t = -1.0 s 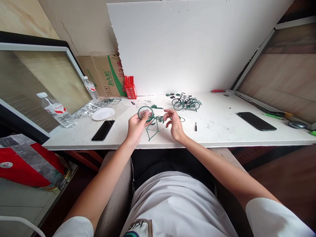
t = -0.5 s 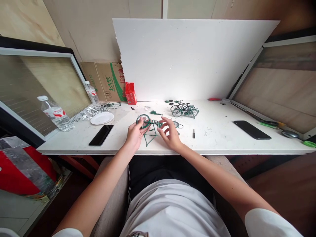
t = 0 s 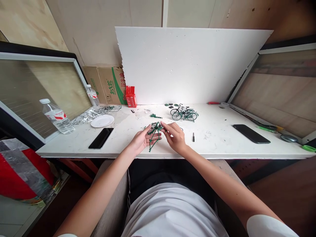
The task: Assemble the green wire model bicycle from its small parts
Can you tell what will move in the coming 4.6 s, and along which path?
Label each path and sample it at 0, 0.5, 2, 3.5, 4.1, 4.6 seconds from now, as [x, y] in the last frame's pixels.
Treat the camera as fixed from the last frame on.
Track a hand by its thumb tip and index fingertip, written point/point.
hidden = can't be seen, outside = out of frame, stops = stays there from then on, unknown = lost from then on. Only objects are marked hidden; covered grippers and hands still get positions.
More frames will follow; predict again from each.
green wire bicycle frame with front wheel: [155, 133] [160, 127] [133, 130] stops
left hand: [152, 125]/[156, 130] [160, 135]/[162, 128] [132, 128]/[129, 133] [156, 135]/[154, 137] stops
right hand: [164, 130]/[160, 122] [168, 122]/[166, 121] [164, 133]/[161, 133] [167, 133]/[161, 130] [163, 133]/[161, 134] [162, 133]/[161, 134]

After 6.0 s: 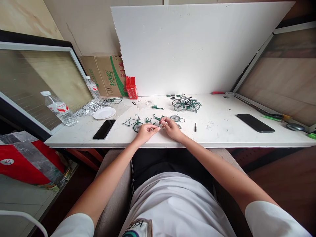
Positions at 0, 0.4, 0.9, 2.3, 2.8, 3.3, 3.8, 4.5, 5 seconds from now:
right hand: [162, 120]/[161, 123] [161, 121]/[161, 124] [160, 121]/[161, 124] [159, 122]/[159, 125] [159, 121]/[159, 125] [160, 121]/[159, 126] [159, 122]/[158, 125] [159, 124]/[160, 128] [158, 126]/[159, 128]

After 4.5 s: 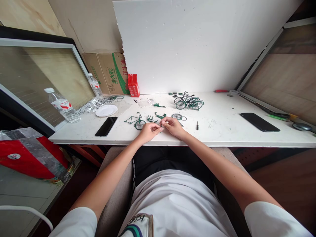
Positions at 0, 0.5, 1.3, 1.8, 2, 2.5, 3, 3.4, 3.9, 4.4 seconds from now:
right hand: [161, 122]/[162, 126] [160, 123]/[160, 126] [160, 124]/[160, 127] [160, 124]/[160, 126] [160, 125]/[160, 126] [160, 127]/[161, 126] [161, 126]/[162, 127] [161, 127]/[161, 126] stops

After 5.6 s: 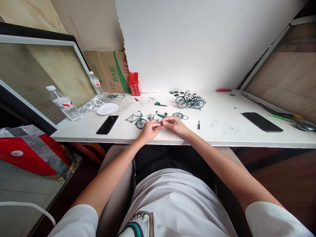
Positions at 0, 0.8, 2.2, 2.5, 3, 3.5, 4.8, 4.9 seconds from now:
small metal screwdriver: [199, 125] [199, 125] [199, 123] [198, 122] [182, 114] [173, 117] [167, 120] [167, 120]
tiny bicycle pedal crank piece: [162, 126] [162, 128] [157, 121] stops
left hand: [164, 126]/[163, 129] [166, 128]/[163, 131] [158, 119]/[157, 121] [159, 119]/[158, 122] [161, 123]/[160, 125] [161, 124]/[161, 125] stops
right hand: [163, 123]/[161, 124] [162, 123]/[161, 125] [194, 131]/[196, 122] [200, 129]/[199, 122] [178, 116]/[178, 118] [169, 116]/[168, 117] [167, 119]/[167, 119] [167, 118]/[167, 119]

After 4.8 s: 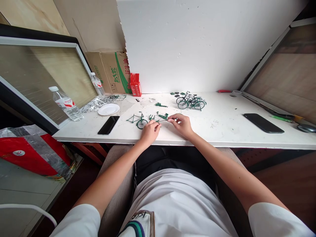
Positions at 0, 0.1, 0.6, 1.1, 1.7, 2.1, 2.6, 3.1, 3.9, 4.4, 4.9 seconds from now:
right hand: [168, 119]/[168, 120] [168, 119]/[168, 120] [168, 120]/[169, 121] [169, 119]/[168, 121] [168, 120]/[168, 121] [167, 120]/[168, 122] [168, 120]/[169, 124] [169, 118]/[174, 128] [166, 122]/[169, 122] stops

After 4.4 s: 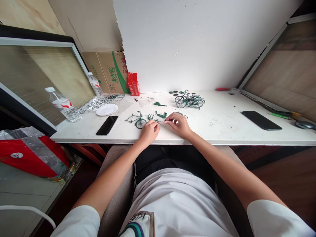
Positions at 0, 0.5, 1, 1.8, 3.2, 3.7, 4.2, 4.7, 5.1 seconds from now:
left hand: [158, 125]/[160, 128] [158, 125]/[160, 128] [159, 125]/[160, 129] [160, 126]/[160, 129] [162, 121]/[163, 123] [163, 122]/[163, 122] [155, 119]/[155, 116] [134, 118]/[133, 115] [135, 117]/[133, 114]

